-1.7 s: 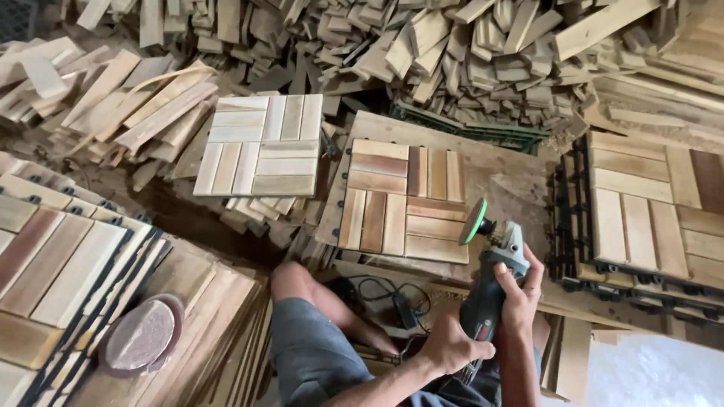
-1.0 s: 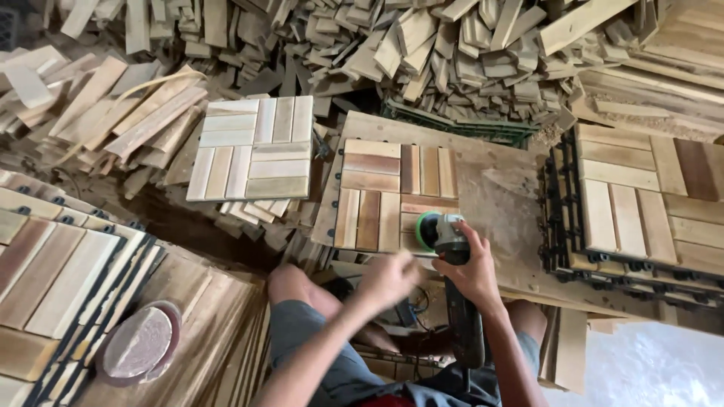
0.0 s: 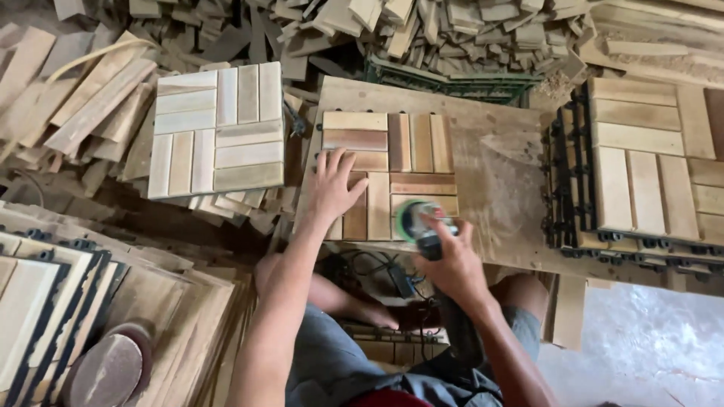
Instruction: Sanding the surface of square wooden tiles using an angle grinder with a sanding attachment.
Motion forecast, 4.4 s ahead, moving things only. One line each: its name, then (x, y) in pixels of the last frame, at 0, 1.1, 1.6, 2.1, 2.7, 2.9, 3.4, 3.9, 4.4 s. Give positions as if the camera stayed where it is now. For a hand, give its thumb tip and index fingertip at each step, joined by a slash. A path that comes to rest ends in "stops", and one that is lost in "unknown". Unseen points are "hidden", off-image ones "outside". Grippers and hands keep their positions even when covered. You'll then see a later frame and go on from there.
angle grinder with green sanding pad: (443, 271) (453, 260) (456, 257) (472, 256) (468, 251) (453, 253) (489, 254) (449, 255) (493, 250)
square wooden tile with brown slats: (389, 174) (398, 167) stops
left hand: (366, 181)/(355, 158) (379, 183)/(347, 149) stops
right hand: (413, 262)/(422, 220) (421, 250)/(431, 208) (427, 246)/(436, 211) (448, 237)/(461, 203) (446, 234)/(456, 199) (424, 240)/(432, 202) (470, 233)/(483, 201) (420, 241)/(426, 202) (474, 229)/(489, 196)

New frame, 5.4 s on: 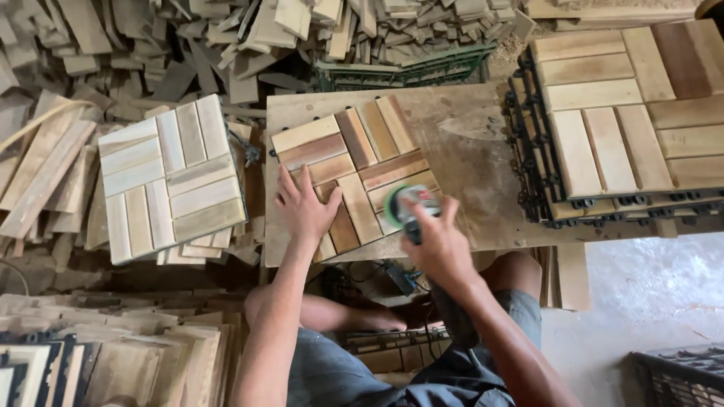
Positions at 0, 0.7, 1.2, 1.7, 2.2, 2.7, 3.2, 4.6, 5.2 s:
angle grinder with green sanding pad: (432, 256) (434, 257) (467, 244) (423, 261) (470, 244) (446, 259) (463, 252) (422, 265) (467, 246)
right hand: (405, 245)/(407, 206) (410, 246)/(410, 209) (443, 224)/(448, 188) (394, 252)/(390, 209) (446, 225)/(451, 188) (420, 245)/(423, 207) (436, 237)/(442, 200) (396, 260)/(393, 220) (445, 230)/(453, 194)

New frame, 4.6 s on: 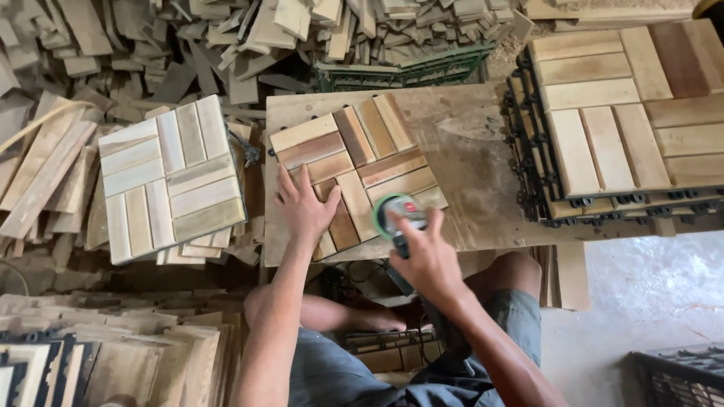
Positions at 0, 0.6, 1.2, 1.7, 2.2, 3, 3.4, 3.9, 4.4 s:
angle grinder with green sanding pad: (421, 263) (465, 244) (439, 243) (425, 246) (451, 237) (420, 237) (453, 221) (412, 225) (454, 210)
right hand: (395, 258)/(392, 219) (443, 228)/(451, 192) (418, 229)/(418, 193) (403, 235)/(400, 197) (429, 224)/(430, 187) (398, 226)/(395, 187) (425, 199)/(437, 163) (388, 215)/(389, 176) (430, 191)/(439, 155)

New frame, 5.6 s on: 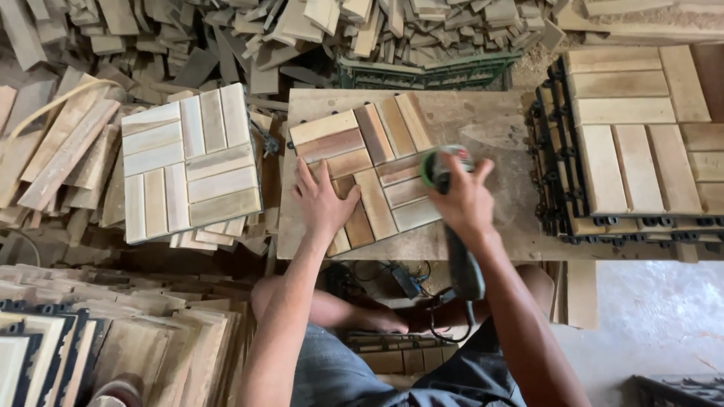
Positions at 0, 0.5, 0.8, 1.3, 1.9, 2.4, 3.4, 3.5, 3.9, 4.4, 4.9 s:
angle grinder with green sanding pad: (455, 215) (431, 213) (461, 205) (413, 213) (452, 202) (435, 209) (454, 201) (455, 200) (457, 198) (460, 197) (419, 207)
right hand: (430, 196)/(441, 160) (412, 197)/(412, 161) (442, 182)/(450, 146) (392, 198)/(392, 161) (433, 184)/(439, 150) (414, 192)/(417, 157) (431, 184)/(436, 146) (435, 178)/(442, 144) (435, 177)/(443, 142) (438, 176)/(447, 142) (395, 190)/(399, 154)

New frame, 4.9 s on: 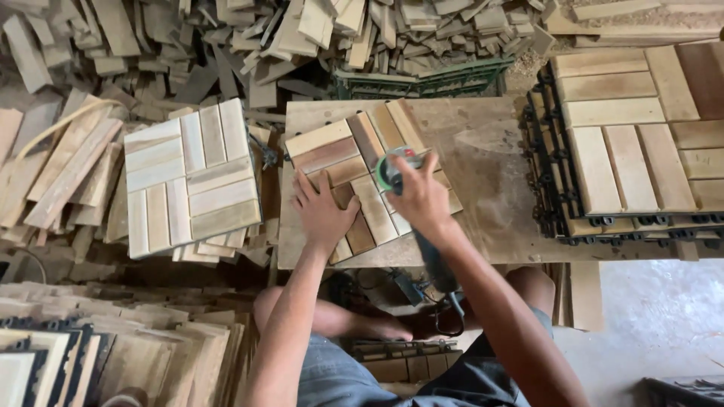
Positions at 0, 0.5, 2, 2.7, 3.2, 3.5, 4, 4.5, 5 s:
angle grinder with green sanding pad: (415, 213) (450, 199) (456, 195) (450, 199) (411, 210) (435, 204) (418, 212) (446, 203) (457, 193)
right hand: (391, 197)/(394, 161) (427, 180)/(433, 142) (434, 173)/(442, 137) (426, 180)/(430, 148) (384, 199)/(384, 160) (411, 188)/(413, 153) (390, 195)/(392, 159) (421, 184)/(423, 148) (434, 171)/(443, 137)

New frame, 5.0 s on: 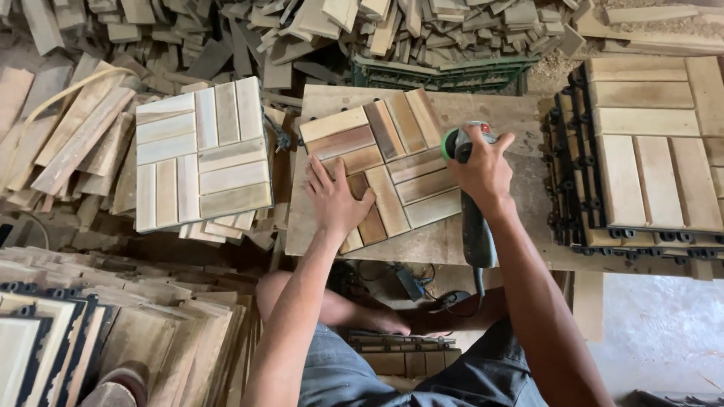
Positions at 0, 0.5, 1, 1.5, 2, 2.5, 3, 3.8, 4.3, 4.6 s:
angle grinder with green sanding pad: (473, 191) (471, 192) (472, 194) (472, 193) (460, 192) (444, 196) (472, 184) (497, 212) (510, 224) (497, 246)
square wooden tile with brown slats: (385, 164) (385, 164) (385, 165) (386, 164) (384, 163) (385, 163) (385, 164) (378, 164) (378, 183) (386, 209)
left hand: (371, 197)/(338, 160) (372, 196)/(338, 162) (371, 195)/(338, 161) (373, 198)/(339, 162) (372, 194)/(339, 161) (373, 194)/(339, 160) (372, 196)/(339, 162) (366, 193)/(334, 162) (364, 213)/(334, 179) (366, 243)/(340, 202)
right hand: (452, 167)/(465, 132) (446, 170)/(457, 134) (449, 171)/(455, 136) (446, 171)/(454, 136) (433, 172)/(442, 135) (418, 178)/(423, 143) (450, 160)/(460, 126) (475, 185)/(485, 152) (486, 198)/(503, 162) (469, 221)/(480, 182)

